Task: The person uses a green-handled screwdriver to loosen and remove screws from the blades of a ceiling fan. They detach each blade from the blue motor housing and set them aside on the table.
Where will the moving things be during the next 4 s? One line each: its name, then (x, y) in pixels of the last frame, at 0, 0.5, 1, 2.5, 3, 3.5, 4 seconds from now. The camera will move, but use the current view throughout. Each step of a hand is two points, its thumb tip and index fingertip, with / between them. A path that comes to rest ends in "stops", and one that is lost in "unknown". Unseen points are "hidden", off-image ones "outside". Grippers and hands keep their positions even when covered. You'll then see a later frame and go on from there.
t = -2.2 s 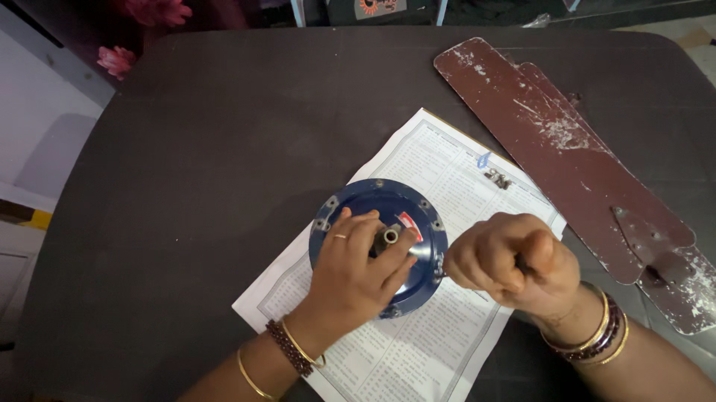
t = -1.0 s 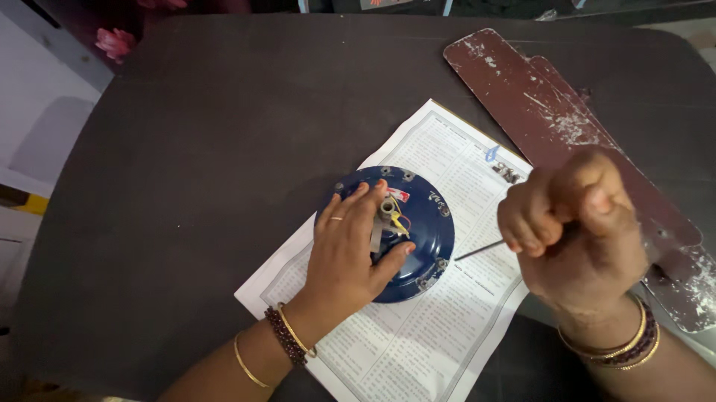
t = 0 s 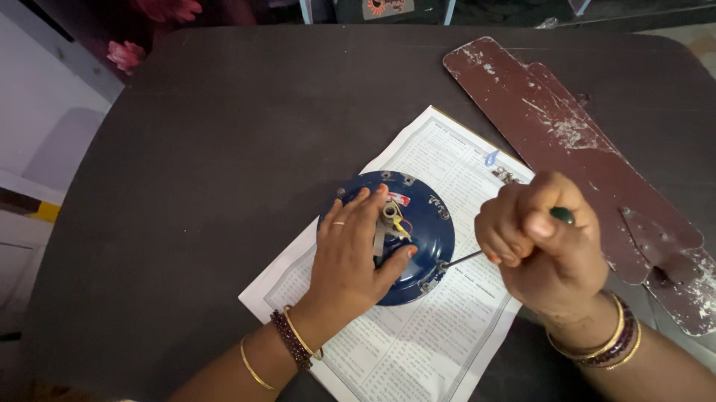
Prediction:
green-handled screwdriver: (526, 231) (495, 237) (498, 243) (498, 241) (496, 241) (482, 231) (482, 244)
left hand: (411, 251)/(382, 191) (435, 283)/(430, 229) (441, 295)/(432, 254) (441, 293)/(431, 255) unknown
right hand: (543, 217)/(542, 241) (474, 233)/(501, 220) (470, 240)/(502, 228) (481, 253)/(504, 236) (477, 248)/(502, 234) (457, 249)/(455, 217) (486, 266)/(476, 207)

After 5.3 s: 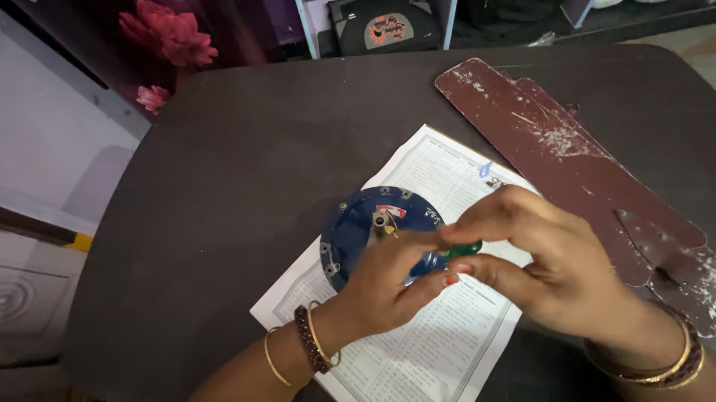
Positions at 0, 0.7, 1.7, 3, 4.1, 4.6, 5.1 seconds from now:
green-handled screwdriver: (456, 250) (449, 244) (422, 256) (436, 252) (440, 242) (435, 239) (489, 262)
left hand: (449, 279)/(447, 247) (436, 274)/(439, 242) (435, 283)/(435, 262) (433, 274)/(427, 260) (447, 275)/(426, 269) (435, 267)/(433, 258) (398, 237)/(406, 215)
right hand: (463, 267)/(452, 234) (456, 263)/(447, 223) (434, 274)/(416, 233) (452, 257)/(426, 223) (438, 269)/(426, 220) (448, 254)/(423, 202) (441, 290)/(449, 275)

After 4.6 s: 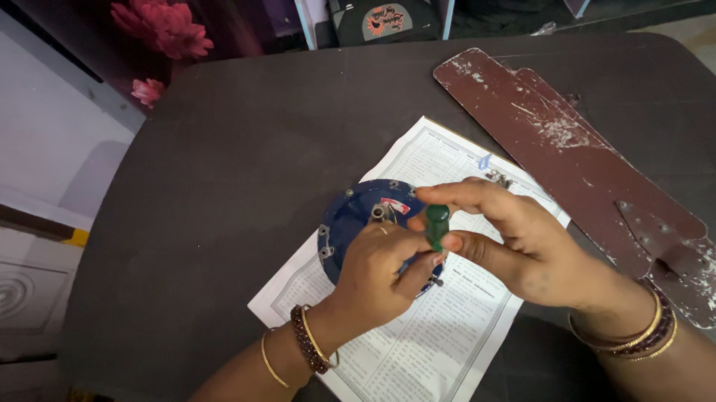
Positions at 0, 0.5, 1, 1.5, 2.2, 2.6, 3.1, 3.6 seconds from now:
green-handled screwdriver: (436, 231) (491, 253) (505, 240) (501, 286) (523, 233) (539, 199) (617, 178) (497, 236)
small metal screw: (437, 283) (437, 283) (437, 283) (453, 293) hidden hidden hidden hidden
left hand: (436, 259)/(434, 250) (398, 230)/(406, 207) (396, 229)/(408, 215) (397, 232)/(406, 214) (402, 234)/(411, 220) (404, 236)/(412, 223) (381, 256)/(398, 212) (380, 233)/(376, 196)
right hand: (450, 247)/(423, 194) (443, 282)/(451, 267) (451, 262)/(458, 245) (466, 313)/(447, 292) (489, 241)/(473, 220) (498, 197)/(492, 182) (641, 125)/(636, 144) (560, 204)/(523, 253)

